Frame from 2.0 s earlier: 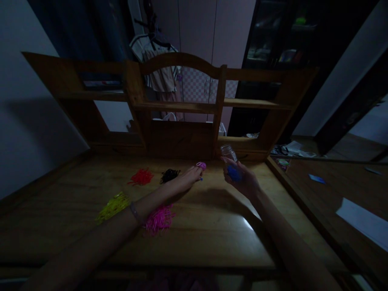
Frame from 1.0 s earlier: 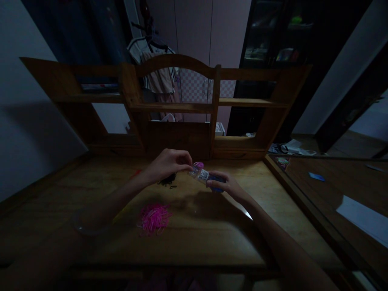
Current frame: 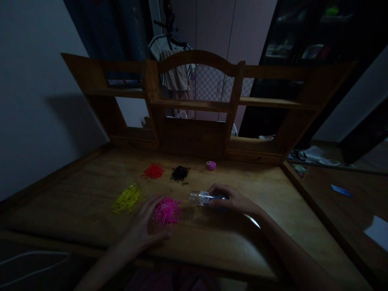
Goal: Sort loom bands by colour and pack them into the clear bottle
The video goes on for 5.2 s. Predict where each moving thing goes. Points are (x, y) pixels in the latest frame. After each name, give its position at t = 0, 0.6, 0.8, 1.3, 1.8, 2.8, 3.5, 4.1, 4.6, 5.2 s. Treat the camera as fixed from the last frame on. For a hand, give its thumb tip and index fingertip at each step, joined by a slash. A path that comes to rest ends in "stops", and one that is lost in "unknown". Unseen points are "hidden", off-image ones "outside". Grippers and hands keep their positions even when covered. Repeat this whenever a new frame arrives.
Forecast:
clear plastic bottle: (209, 199) (202, 214) (201, 213) (199, 208) (193, 210) (193, 204) (193, 204) (203, 193) (208, 189) (209, 187)
pink loom bands: (166, 211) (168, 211) (170, 211) (173, 212) (172, 213) (174, 212) stops
left hand: (168, 227)/(165, 196) (175, 227)/(165, 192) (177, 221)/(171, 191) (176, 214)/(175, 192) (166, 202)/(174, 189) (169, 204)/(167, 187) (179, 201)/(184, 172) (203, 184)/(227, 169) (208, 178)/(227, 172) (211, 170)/(223, 162)
right hand: (211, 205)/(209, 199) (206, 219)/(202, 212) (204, 218)/(202, 212) (200, 214)/(198, 207) (194, 218)/(191, 208) (194, 212)/(192, 202) (193, 219)/(192, 200) (201, 208)/(199, 192) (206, 202)/(204, 188) (207, 200)/(204, 187)

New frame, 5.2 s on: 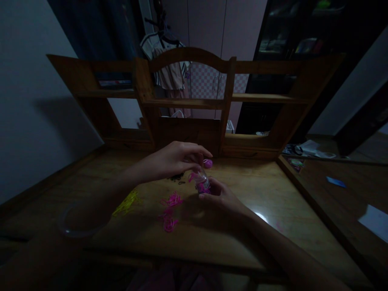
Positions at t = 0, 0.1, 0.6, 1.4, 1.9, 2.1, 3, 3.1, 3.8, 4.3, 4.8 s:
clear plastic bottle: (203, 185) (203, 185) (204, 185) (204, 184) (215, 178) (217, 177) (205, 191) (204, 190) (198, 197) (198, 190) (199, 190)
pink loom bands: (172, 211) (172, 211) (172, 211) (172, 211) (172, 211) (170, 212) (172, 207) (173, 206) (176, 197) (181, 189) (184, 189)
left hand: (202, 168)/(215, 158) (204, 167)/(215, 159) (195, 179)/(199, 172) (198, 168)/(205, 167) (165, 211)/(173, 201) (162, 233)/(172, 198) (176, 208)/(180, 207) (176, 207)/(180, 207) (179, 198)/(179, 195) (179, 192)/(181, 186) (183, 187)/(179, 182)
right hand: (201, 198)/(199, 185) (201, 198)/(199, 185) (202, 197)/(199, 184) (203, 196)/(200, 182) (214, 187)/(210, 174) (214, 186)/(211, 176) (205, 201)/(200, 183) (206, 201)/(200, 185) (199, 206)/(194, 191) (200, 200)/(197, 187) (199, 199)/(196, 186)

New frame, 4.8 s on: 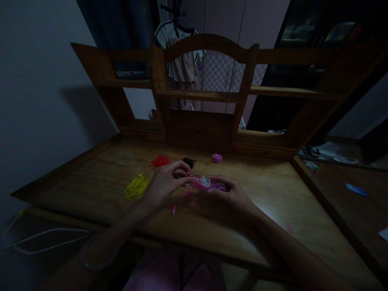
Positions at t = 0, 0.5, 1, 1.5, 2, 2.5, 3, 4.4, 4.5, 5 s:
clear plastic bottle: (209, 184) (212, 182) (218, 180) (219, 176) (220, 176) (214, 182) (214, 182) (217, 179) (217, 179) (215, 182)
pink loom bands: (194, 181) (205, 177) (188, 196) (188, 196) (188, 196) (186, 195) (187, 193) (192, 194) (192, 195) (193, 170)
left hand: (195, 179)/(190, 174) (206, 171)/(208, 165) (215, 165)/(223, 158) (209, 148)/(208, 143) (180, 187)/(181, 181) (179, 196)/(185, 183) (187, 188)/(186, 188) (193, 196)/(194, 195) (193, 198)/(193, 198) (197, 169)/(195, 169)
right hand: (209, 192)/(206, 179) (215, 187)/(209, 177) (222, 182)/(214, 173) (223, 178)/(214, 174) (221, 184)/(220, 173) (213, 190)/(209, 176) stops

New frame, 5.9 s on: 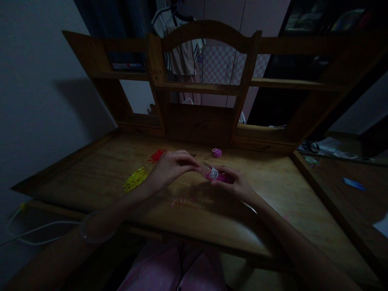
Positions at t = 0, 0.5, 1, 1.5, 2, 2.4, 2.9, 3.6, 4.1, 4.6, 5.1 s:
clear plastic bottle: (216, 175) (215, 177) (215, 178) (216, 176) (215, 178) (212, 181) (212, 178) (225, 169) (229, 166) (213, 161) (208, 159)
pink loom bands: (204, 171) (217, 179) (219, 181) (221, 178) (220, 179) (217, 182) (214, 180) (225, 170) (229, 167) (220, 162) (211, 160)
black loom bands: (185, 158) (185, 158) (185, 158) (185, 158) (185, 158) (185, 158) (185, 158) (185, 158) (185, 158) (173, 154) (175, 153)
left hand: (201, 167)/(200, 167) (177, 187)/(182, 183) (185, 200)/(193, 193) (194, 202)/(193, 203) (186, 177)/(186, 181) (197, 170)/(196, 173) (184, 163)/(187, 163) (189, 176)/(190, 151) (194, 166)/(197, 152) (191, 172)/(187, 154) (190, 165)/(190, 157)
right hand: (214, 184)/(211, 169) (213, 187)/(209, 173) (212, 187)/(209, 173) (214, 185)/(211, 171) (213, 187)/(209, 173) (210, 189)/(206, 176) (212, 186)/(208, 173) (228, 164)/(220, 164) (231, 161)/(225, 160) (212, 165)/(212, 159) (208, 163)/(205, 155)

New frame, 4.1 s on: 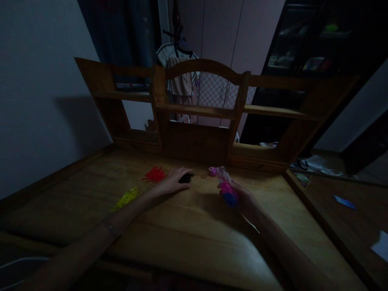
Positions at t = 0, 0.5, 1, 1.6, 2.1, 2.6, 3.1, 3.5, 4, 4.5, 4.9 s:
clear plastic bottle: (227, 187) (210, 181) (205, 179) (200, 181) (202, 179) stops
pink loom bands: (226, 188) (217, 182) (208, 179) (203, 182) stops
black loom bands: (186, 178) (175, 177) (179, 176) (183, 177) (184, 176) (185, 176) (187, 172) (189, 173) stops
left hand: (191, 186)/(194, 171) (187, 192)/(184, 172) (187, 184)/(186, 175) (186, 182)/(188, 178) (186, 179)/(186, 173) (185, 176)/(187, 172) (186, 176)/(190, 171) (187, 172)/(188, 170) (188, 173)/(186, 170) (187, 171)/(188, 171) (189, 174)/(185, 171)
right hand: (228, 182)/(222, 181) (209, 186)/(209, 179) (205, 183)/(201, 174) (201, 187)/(197, 176) (204, 185)/(201, 175) (204, 185)/(201, 175) (206, 182)/(202, 172) (205, 183)/(201, 172) stops

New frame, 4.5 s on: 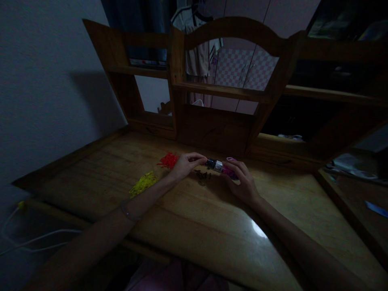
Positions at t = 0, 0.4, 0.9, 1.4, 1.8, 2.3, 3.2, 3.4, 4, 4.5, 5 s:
clear plastic bottle: (222, 168) (222, 170) (223, 169) (226, 168) (227, 157) (230, 156) (234, 153) (233, 154) (225, 166) (221, 172) (222, 169)
black loom bands: (211, 163) (211, 165) (212, 164) (204, 174) (204, 174) (208, 174) (208, 178) (209, 179) (201, 165) (206, 170) (213, 165)
left hand: (207, 160)/(207, 160) (208, 164)/(204, 160) (206, 158)/(209, 159) (201, 154)/(205, 157) (204, 162)/(209, 158) (206, 172)/(216, 174) (206, 180)/(215, 179) (207, 179)/(214, 182) (200, 166)/(203, 167) (206, 168)/(208, 167) (206, 164)/(210, 162)
right hand: (225, 175)/(223, 163) (224, 177)/(221, 165) (225, 176)/(223, 163) (225, 174)/(225, 160) (226, 163)/(228, 152) (228, 163)/(230, 151) (233, 158)/(236, 148) (232, 159)/(234, 149) (226, 173)/(223, 161) (222, 178)/(218, 165) (222, 177)/(219, 164)

